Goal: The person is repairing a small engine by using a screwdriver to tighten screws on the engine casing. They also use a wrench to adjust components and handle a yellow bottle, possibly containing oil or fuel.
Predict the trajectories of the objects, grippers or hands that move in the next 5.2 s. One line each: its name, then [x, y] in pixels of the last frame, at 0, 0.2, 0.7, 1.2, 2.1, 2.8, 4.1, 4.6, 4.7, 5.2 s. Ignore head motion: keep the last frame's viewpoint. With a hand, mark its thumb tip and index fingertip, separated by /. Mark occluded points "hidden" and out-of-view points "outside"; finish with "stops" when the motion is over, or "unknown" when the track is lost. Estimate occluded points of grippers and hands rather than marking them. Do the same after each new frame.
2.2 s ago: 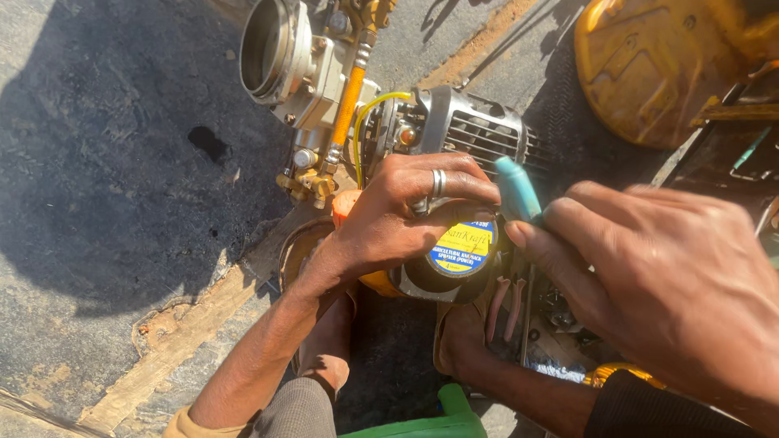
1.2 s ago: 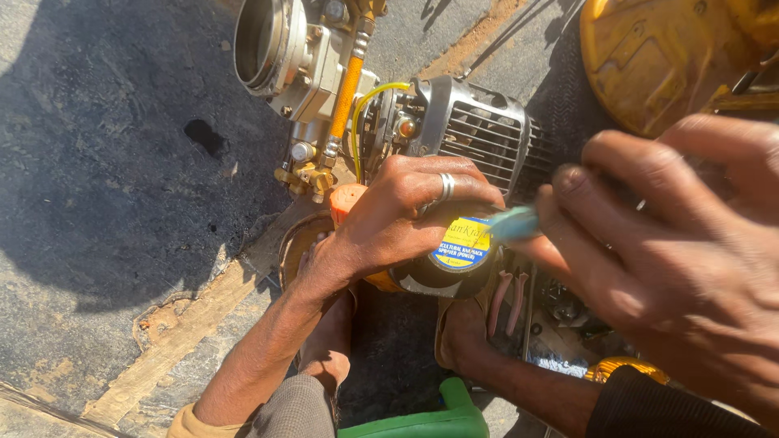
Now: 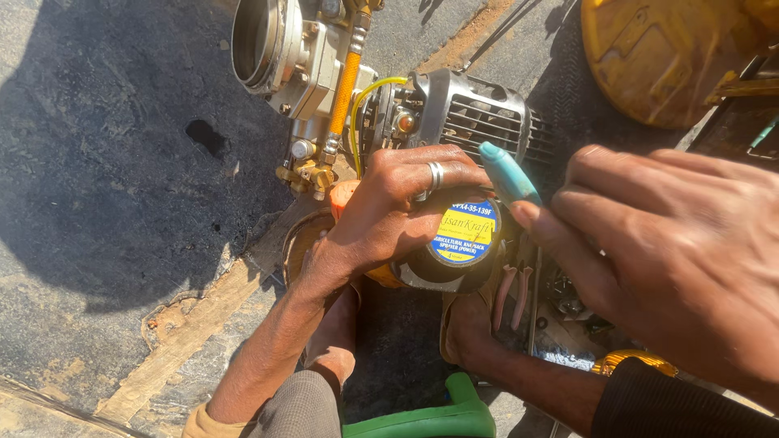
teal T-handle screwdriver: [515, 185] [521, 194] [519, 199] [521, 203] hidden [483, 222] [488, 363] [479, 349] [486, 328] [506, 364]
left hand: [462, 211]/[490, 183] [452, 214]/[493, 186] [459, 213]/[491, 187] [456, 210]/[492, 188] [435, 303]/[430, 152] [434, 304]/[422, 157] [430, 299]/[440, 179] [438, 296]/[439, 175] [440, 298]/[442, 178] [429, 279]/[437, 198]
right hand: [512, 291]/[548, 232] [550, 234]/[550, 196] [514, 287]/[561, 234] [548, 252]/[503, 188] [486, 258]/[478, 228] [471, 226]/[490, 194] [490, 382]/[458, 348] [471, 311]/[446, 295] [472, 373]/[455, 309] [440, 430]/[417, 361]

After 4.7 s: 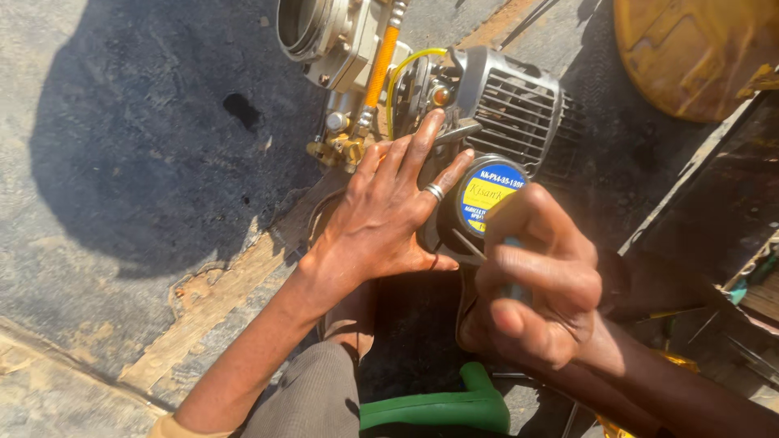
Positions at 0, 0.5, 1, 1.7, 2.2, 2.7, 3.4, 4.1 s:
teal T-handle screwdriver: [511, 274] [530, 310] [549, 347] [483, 284] [462, 301] [482, 276] [569, 343] [604, 239]
left hand: [462, 272]/[469, 149] [451, 254]/[462, 173] [449, 273]/[450, 182] [444, 277]/[460, 175] [439, 272]/[467, 164] [447, 260]/[449, 138] [383, 249]/[396, 142] [427, 277]/[437, 224]
right hand: [496, 311]/[480, 260] [463, 368]/[442, 305] [554, 354]/[535, 318] [471, 303]/[494, 279] [454, 318]/[427, 318] [474, 272]/[453, 275] [542, 357]/[500, 344] [570, 232]/[554, 228]

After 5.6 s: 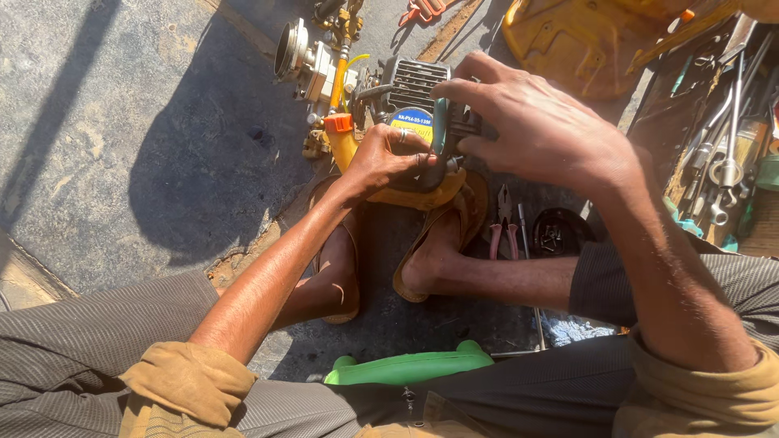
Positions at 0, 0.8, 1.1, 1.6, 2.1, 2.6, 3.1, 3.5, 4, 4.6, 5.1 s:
teal T-handle screwdriver: [439, 127] [453, 133] [443, 119] [448, 125] [443, 111] [434, 111] [424, 122] [418, 138] [394, 144] hidden hidden
left hand: [432, 162]/[432, 154] [434, 163]/[431, 152] [426, 159]/[431, 147] [436, 163]/[434, 150] [432, 165]/[433, 153] [433, 165]/[432, 154] [430, 163]/[430, 148] [421, 194]/[423, 111] [418, 199]/[436, 147] [424, 182]/[427, 124] [420, 194]/[424, 138]
right hand: [460, 114]/[452, 91] [464, 129]/[451, 111] [445, 115]/[469, 117] [436, 118]/[470, 120] [448, 112]/[467, 106] [449, 108]/[466, 124] [422, 132]/[458, 119] [402, 145]/[415, 132] [383, 150]/[378, 178] [388, 117]/[383, 133] [399, 104]/[400, 117]

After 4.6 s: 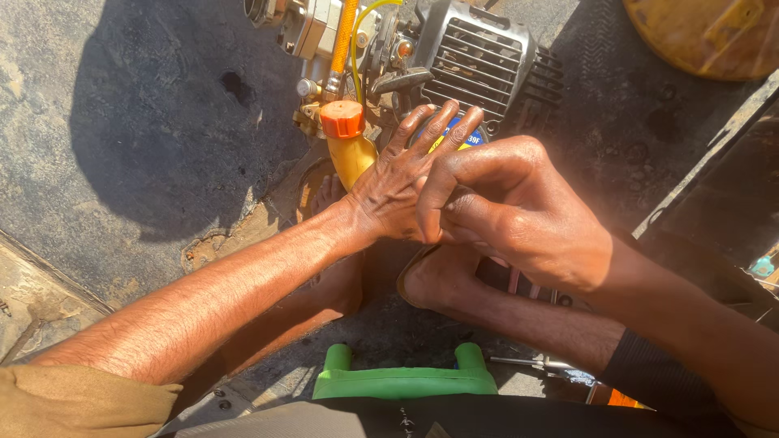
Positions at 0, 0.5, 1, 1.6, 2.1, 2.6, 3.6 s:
teal T-handle screwdriver: hidden hidden hidden [609, 149] [610, 128] [550, 122] [560, 182]
left hand: [467, 220]/[490, 145] [459, 234]/[480, 161] [471, 243]/[496, 158] [479, 239]/[487, 128] [482, 227]/[488, 126] [482, 228]/[492, 133] [516, 170]/[529, 142]
right hand: [448, 213]/[436, 238] [470, 193]/[470, 224] [458, 222]/[465, 252] [587, 93]/[601, 121] [563, 76]/[563, 108] [573, 57]/[574, 40] [557, 171]/[618, 162]

